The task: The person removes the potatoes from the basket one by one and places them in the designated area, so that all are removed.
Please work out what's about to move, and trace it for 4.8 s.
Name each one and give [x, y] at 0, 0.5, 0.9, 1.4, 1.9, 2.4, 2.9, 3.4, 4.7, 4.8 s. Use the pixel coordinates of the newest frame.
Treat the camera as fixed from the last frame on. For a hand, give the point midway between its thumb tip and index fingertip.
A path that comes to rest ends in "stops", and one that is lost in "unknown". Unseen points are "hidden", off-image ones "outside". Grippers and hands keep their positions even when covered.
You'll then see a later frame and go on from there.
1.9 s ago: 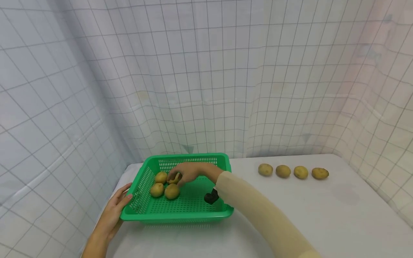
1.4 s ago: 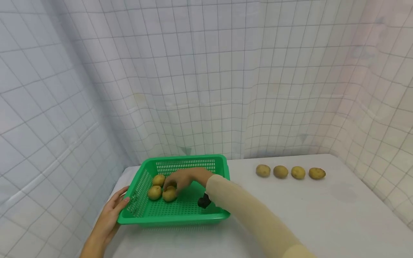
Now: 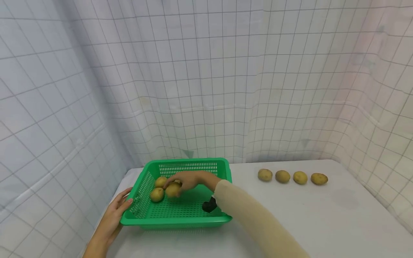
yellow potato: [173, 190] [176, 184] [184, 179] [190, 175] [195, 175] [203, 174] [215, 172] [225, 172] [244, 175] [245, 176]
right hand: [164, 193] [168, 186] [174, 181] [181, 176] [185, 176] [193, 175] [206, 172] [216, 173] [234, 176] [236, 176]

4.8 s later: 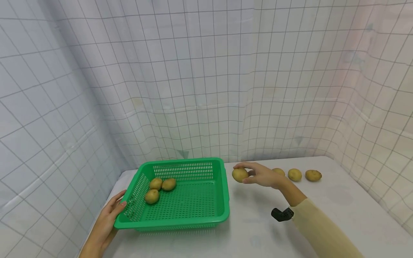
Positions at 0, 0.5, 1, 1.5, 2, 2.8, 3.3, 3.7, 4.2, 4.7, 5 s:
yellow potato: [240, 175] [248, 178] [257, 181] [266, 183] [275, 186] [291, 187] [299, 186] [304, 185] [314, 184] [321, 186] [321, 187]
right hand: [231, 175] [239, 178] [247, 181] [257, 183] [266, 184] [282, 185] [290, 184] [295, 184] [303, 183] [312, 185] [313, 187]

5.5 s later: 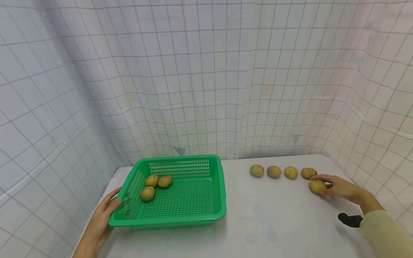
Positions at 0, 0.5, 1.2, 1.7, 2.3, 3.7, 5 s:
right hand: [309, 187] [311, 181] [306, 172] [294, 170] [278, 166] [248, 172] [215, 163]

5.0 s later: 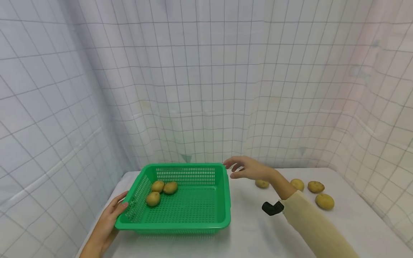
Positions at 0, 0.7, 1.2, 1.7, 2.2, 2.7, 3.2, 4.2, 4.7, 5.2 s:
yellow potato: [170, 188] [170, 188] [170, 188] [170, 188] [170, 188] [170, 188] [171, 189] [171, 186] [173, 183] [183, 178]
right hand: [220, 170] [204, 171] [192, 171] [181, 174] [172, 177] [166, 182] [164, 188] [163, 183] [166, 180] [176, 175]

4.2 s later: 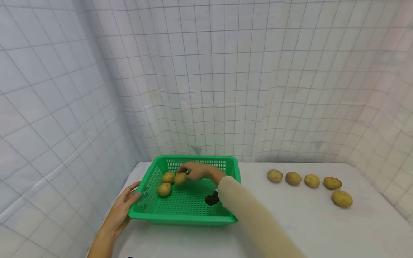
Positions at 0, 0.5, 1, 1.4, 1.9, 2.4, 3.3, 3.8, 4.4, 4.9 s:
yellow potato: [181, 178] [183, 176] [193, 172] [196, 172] [203, 169] [211, 168] [233, 168] [246, 170] [255, 174] [266, 177]
right hand: [173, 175] [176, 172] [186, 168] [189, 169] [195, 166] [204, 166] [226, 166] [239, 167] [248, 171] [259, 174]

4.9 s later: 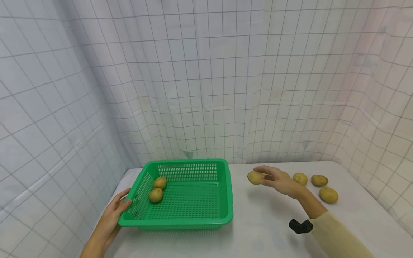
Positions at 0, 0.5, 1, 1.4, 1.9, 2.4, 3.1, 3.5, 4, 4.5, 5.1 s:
yellow potato: [256, 177] [264, 181] [277, 183] [288, 185] [301, 191] [305, 193] [307, 193] [308, 193] [308, 194] [308, 194] hidden
right hand: [250, 175] [258, 179] [270, 181] [282, 183] [295, 188] [297, 190] [300, 191] [301, 189] [297, 185] [287, 184] [274, 185]

